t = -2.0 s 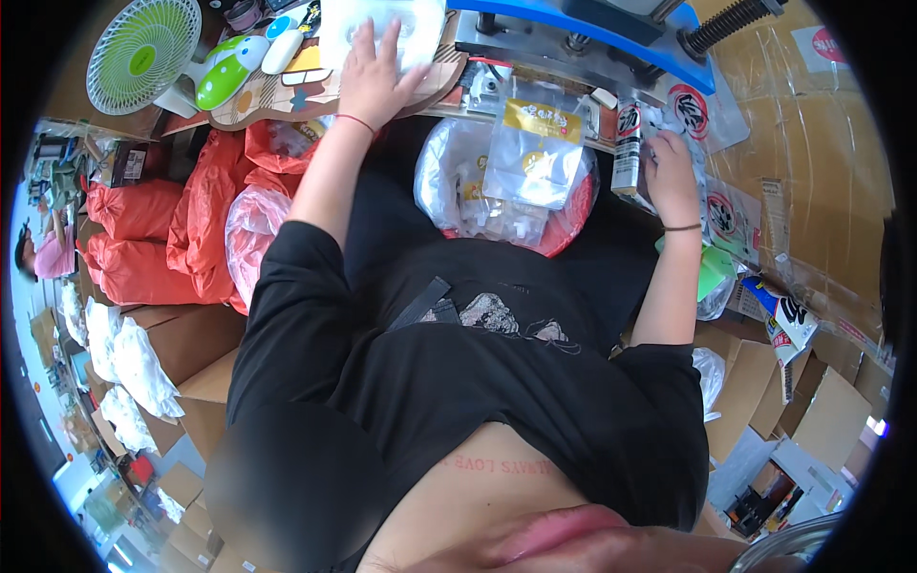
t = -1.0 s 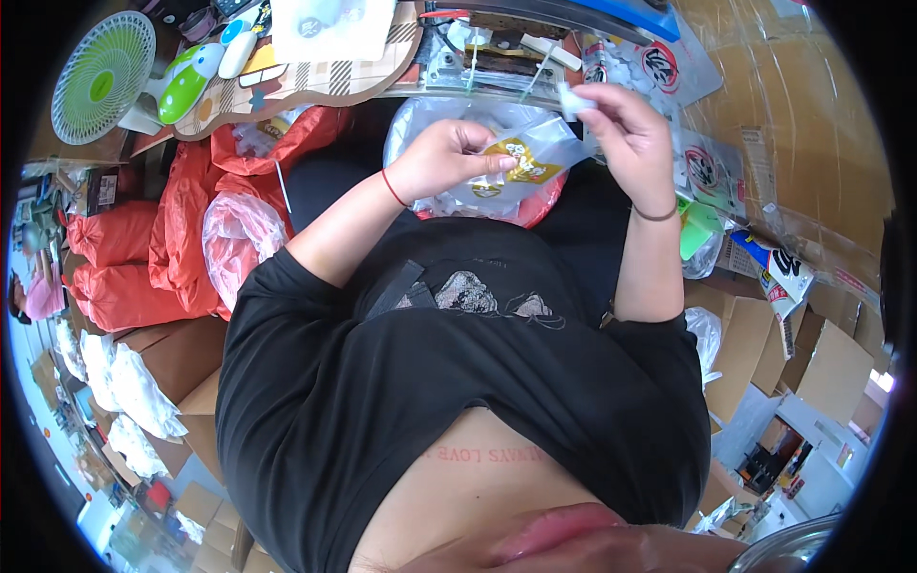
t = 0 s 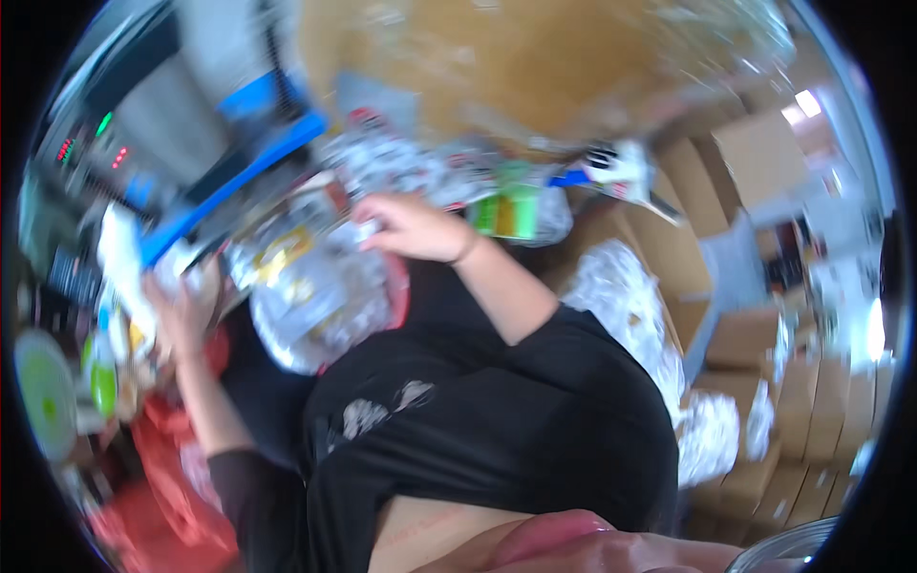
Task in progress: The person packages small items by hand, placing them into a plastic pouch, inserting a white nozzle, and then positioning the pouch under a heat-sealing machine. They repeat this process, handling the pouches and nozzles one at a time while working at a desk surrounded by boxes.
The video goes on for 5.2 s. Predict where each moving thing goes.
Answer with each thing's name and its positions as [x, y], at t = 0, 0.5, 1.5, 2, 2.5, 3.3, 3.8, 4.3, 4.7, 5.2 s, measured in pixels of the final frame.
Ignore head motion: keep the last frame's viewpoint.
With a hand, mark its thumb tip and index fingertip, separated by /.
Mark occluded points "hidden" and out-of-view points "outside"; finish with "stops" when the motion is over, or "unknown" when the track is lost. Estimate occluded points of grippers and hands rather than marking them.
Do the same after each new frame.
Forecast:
clear pouch with gold label: [179, 279] [270, 308] [276, 312] [276, 312] hidden hidden hidden hidden hidden hidden
clear pouch with gold label: hidden hidden [141, 316] [201, 324] [299, 334] [280, 301] [280, 301] hidden hidden hidden
clear pouch with gold label: hidden hidden hidden hidden hidden [148, 310] [223, 318] [320, 338] [293, 318] [284, 301]
white plastic nozzle: [367, 229] [347, 249] hidden hidden hidden hidden hidden hidden hidden hidden
white plastic nozzle: hidden hidden [372, 268] [370, 213] [267, 297] hidden hidden hidden hidden hidden
white plastic nozzle: hidden hidden hidden hidden hidden [378, 267] [353, 227] [302, 302] [257, 275] hidden
left hand: [197, 281]/[174, 262] [272, 318]/[269, 315] [223, 296]/[219, 286] [204, 350]/[200, 340] [294, 349]/[299, 343] [223, 288]/[220, 282] [210, 337]/[212, 326] [302, 339]/[310, 335] [287, 327]/[291, 312] [193, 320]/[171, 306]
right hand: [366, 242]/[356, 223] [354, 252]/[354, 236] [369, 280]/[362, 260] [376, 222]/[375, 198] [275, 302]/[265, 289] [372, 274]/[366, 254] [345, 240]/[343, 222] [290, 294]/[293, 283] [330, 244]/[327, 225] [364, 234]/[358, 224]

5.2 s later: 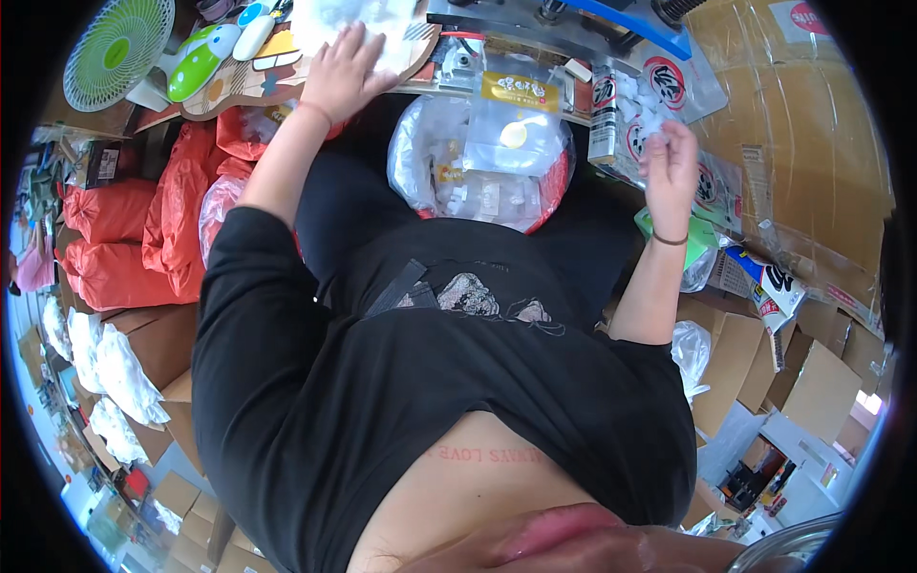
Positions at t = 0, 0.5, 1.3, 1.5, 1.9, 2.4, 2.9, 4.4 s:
clear pouch with gold label: [352, 32] [517, 132] [520, 115] [518, 113] [518, 113] hidden hidden hidden
clear pouch with gold label: hidden hidden hidden [358, 8] [417, 81] [513, 151] [493, 119] hidden
clear pouch with gold label: hidden hidden hidden hidden hidden hidden [322, 35] [503, 178]
white plastic nozzle: [652, 130] [571, 103] [531, 48] hidden hidden hidden hidden hidden
white plastic nozzle: hidden hidden hidden hidden [644, 134] [541, 88] [503, 50] hidden
white plastic nozzle: hidden hidden hidden hidden hidden hidden [615, 133] [531, 103]
left hand: [383, 58]/[375, 27] [481, 131]/[471, 136] [520, 112]/[521, 108] [491, 74]/[479, 65] [400, 93]/[401, 62] [502, 156]/[497, 158] [499, 120]/[508, 123] [495, 183]/[508, 172]
right hand: [654, 137]/[651, 125] [575, 104]/[570, 97] [617, 123]/[618, 110] [622, 143]/[622, 127] [635, 143]/[639, 137] [558, 89]/[556, 89] [607, 124]/[602, 112] [622, 121]/[632, 99]

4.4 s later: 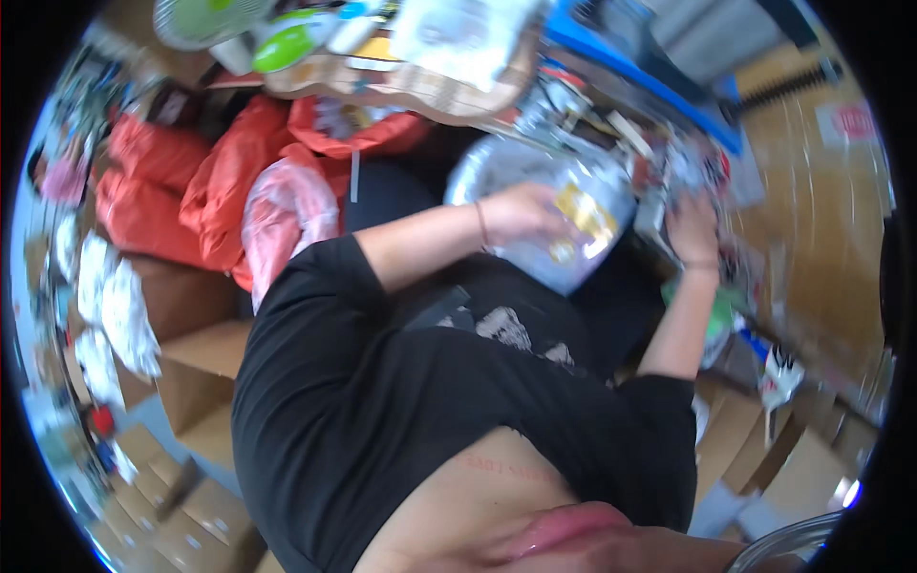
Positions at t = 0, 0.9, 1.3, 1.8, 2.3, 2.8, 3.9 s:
clear pouch with gold label: [576, 229] [594, 177] hidden hidden hidden hidden hidden
clear pouch with gold label: [451, 36] [530, 124] [596, 218] [594, 179] [587, 180] hidden hidden
clear pouch with gold label: hidden hidden hidden [483, 56] [504, 112] [599, 204] [597, 240]
white plastic nozzle: hidden [713, 205] [632, 168] [616, 130] hidden hidden hidden
white plastic nozzle: hidden hidden hidden hidden [697, 218] [652, 180] [632, 197]
left hand: [574, 231]/[582, 225] [507, 132]/[510, 122] [591, 210]/[587, 212] [597, 177]/[598, 173] [485, 123]/[497, 103] [567, 200]/[561, 196] [594, 236]/[599, 236]
right hand: [673, 203]/[685, 186] [704, 198]/[709, 193] [643, 170]/[640, 166] [661, 233]/[669, 223] [690, 222]/[700, 217] [652, 192]/[652, 179] [656, 203]/[654, 189]

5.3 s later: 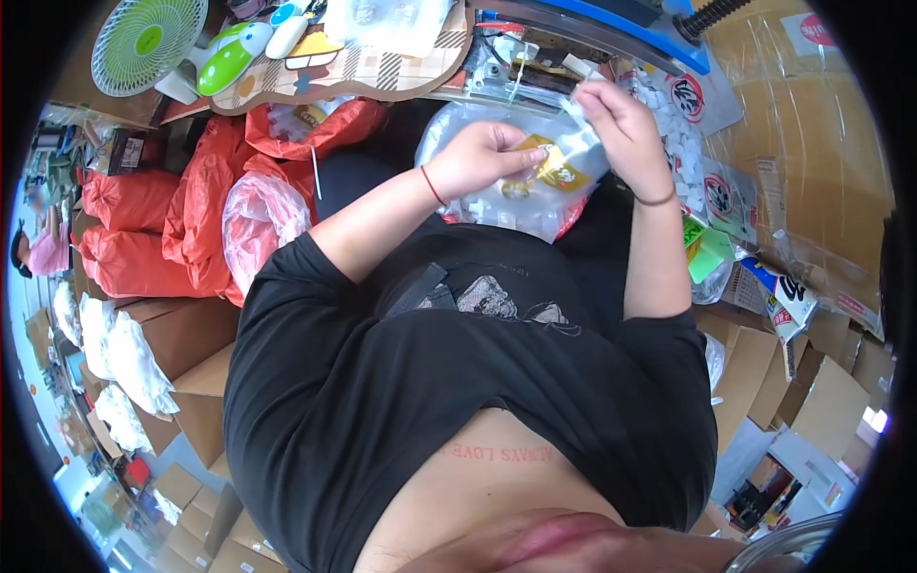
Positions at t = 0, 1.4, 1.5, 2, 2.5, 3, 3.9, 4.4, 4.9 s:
clear pouch with gold label: [545, 169] [543, 123] [540, 123] [536, 121] [536, 121] hidden hidden hidden hidden
clear pouch with gold label: hidden hidden hidden [376, 5] [373, 27] [541, 142] [586, 206] [548, 122] [551, 122]
clear pouch with gold label: hidden hidden hidden hidden hidden hidden hidden [387, 32] [430, 69]
white plastic nozzle: [576, 107] [555, 61] hidden hidden hidden hidden hidden hidden hidden
white plastic nozzle: hidden hidden hidden [655, 149] [663, 153] [601, 107] [624, 156] [560, 62] hidden
left hand: [542, 160]/[540, 163] [543, 117]/[545, 111] [522, 97]/[515, 89] [407, 2]/outside [412, 56]/[400, 20] [530, 139]/[522, 142] [587, 195]/[590, 196] [550, 103]/[552, 99] [435, 78]/[426, 63]
right hand: [587, 99]/[584, 96] [633, 168]/[638, 152] [637, 177]/[639, 161] [648, 153]/[650, 141] [664, 159]/[668, 153] [602, 114]/[599, 110] [636, 148]/[635, 131] [653, 145]/[659, 142] [672, 145]/[665, 148]

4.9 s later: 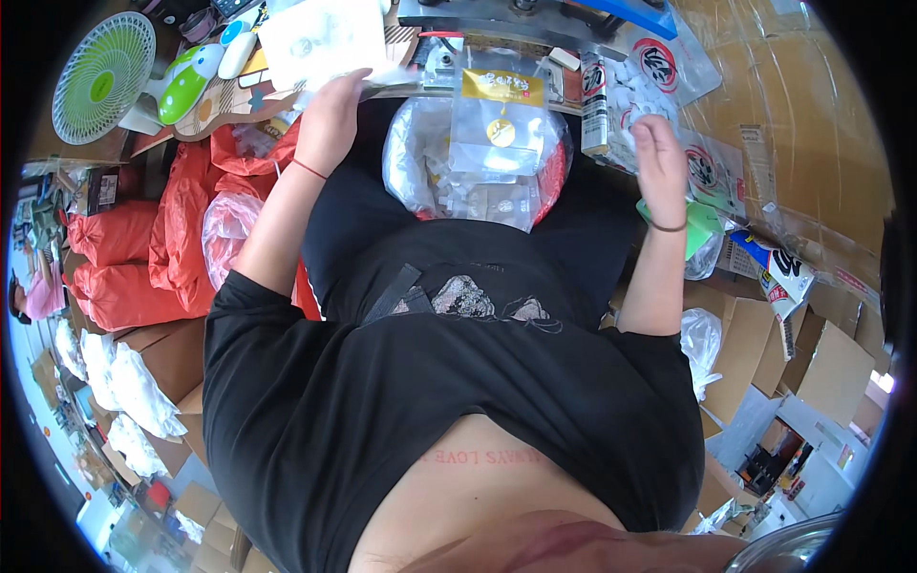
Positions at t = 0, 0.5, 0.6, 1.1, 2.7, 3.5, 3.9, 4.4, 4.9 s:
clear pouch with gold label: [365, 77] [507, 162] [518, 189] [491, 122] [528, 93] hidden hidden hidden hidden
clear pouch with gold label: hidden hidden hidden hidden [357, 22] [521, 137] [547, 186] [500, 137] [496, 110]
white plastic nozzle: [639, 123] [549, 94] [559, 125] hidden hidden hidden hidden hidden hidden
white plastic nozzle: hidden hidden hidden hidden [650, 106] [685, 138] [593, 91] [499, 62] hidden
left hand: [373, 86]/[364, 71] [498, 146]/[501, 147] [509, 165]/[515, 163] [479, 96]/[475, 84] [434, 58]/[444, 17] [549, 152]/[535, 156] [588, 199]/[590, 200] [486, 134]/[495, 122] [383, 36]/[344, 9]
right hand: [637, 124]/[631, 128] [550, 92]/[550, 96] [555, 106]/[555, 105] [608, 130]/[611, 113] [643, 115]/[653, 104] [691, 157]/[689, 152] [646, 169]/[636, 152] [609, 113]/[617, 89] [616, 103]/[627, 95]

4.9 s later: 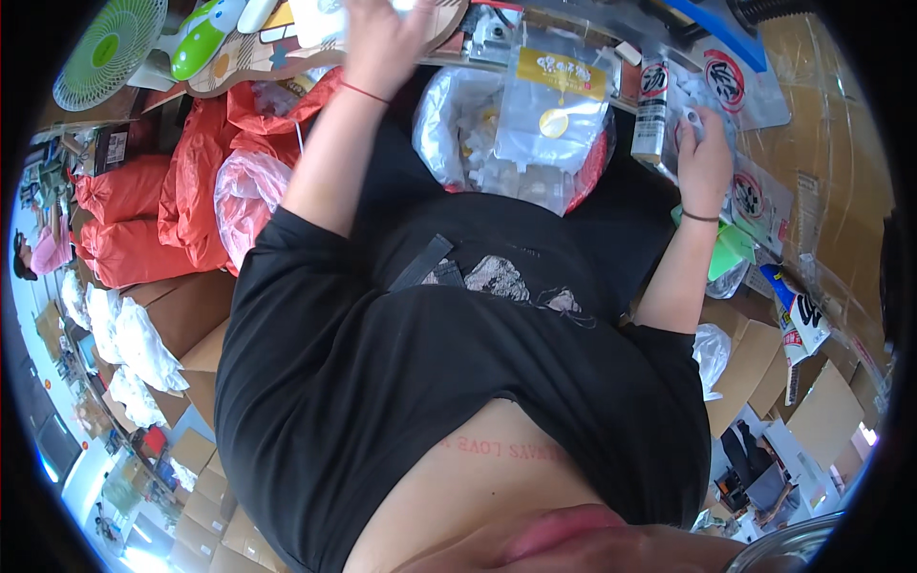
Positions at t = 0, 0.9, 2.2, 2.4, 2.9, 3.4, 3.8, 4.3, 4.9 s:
clear pouch with gold label: [351, 17] [549, 158] [553, 119] [553, 119] hidden hidden hidden hidden hidden
clear pouch with gold label: hidden hidden outside [383, 65] [553, 155] [553, 109] [554, 120] hidden hidden
clear pouch with gold label: hidden hidden hidden hidden hidden [330, 16] [326, 19] [535, 134] [566, 178]
white plastic nozzle: [689, 120] [667, 127] hidden hidden hidden hidden hidden hidden hidden
white plastic nozzle: hidden hidden [673, 152] [662, 148] [598, 111] hidden hidden hidden hidden
white plastic nozzle: hidden hidden hidden hidden hidden hidden [689, 148] [621, 108] [600, 109]
left hand: [440, 3]/outside [537, 161]/[525, 156] [356, 4]/outside [388, 72]/[374, 36] [537, 171]/[535, 173] [554, 116]/[561, 108] [376, 55]/[360, 15] [510, 140]/[502, 137] [565, 183]/[574, 177]
right hand: [685, 120]/[697, 113] [669, 136]/[670, 121] [679, 156]/[674, 140] [670, 148]/[668, 134] [620, 114]/[607, 100] [671, 151]/[671, 120] [689, 162]/[691, 133] [647, 119]/[633, 101] [683, 133]/[687, 104]

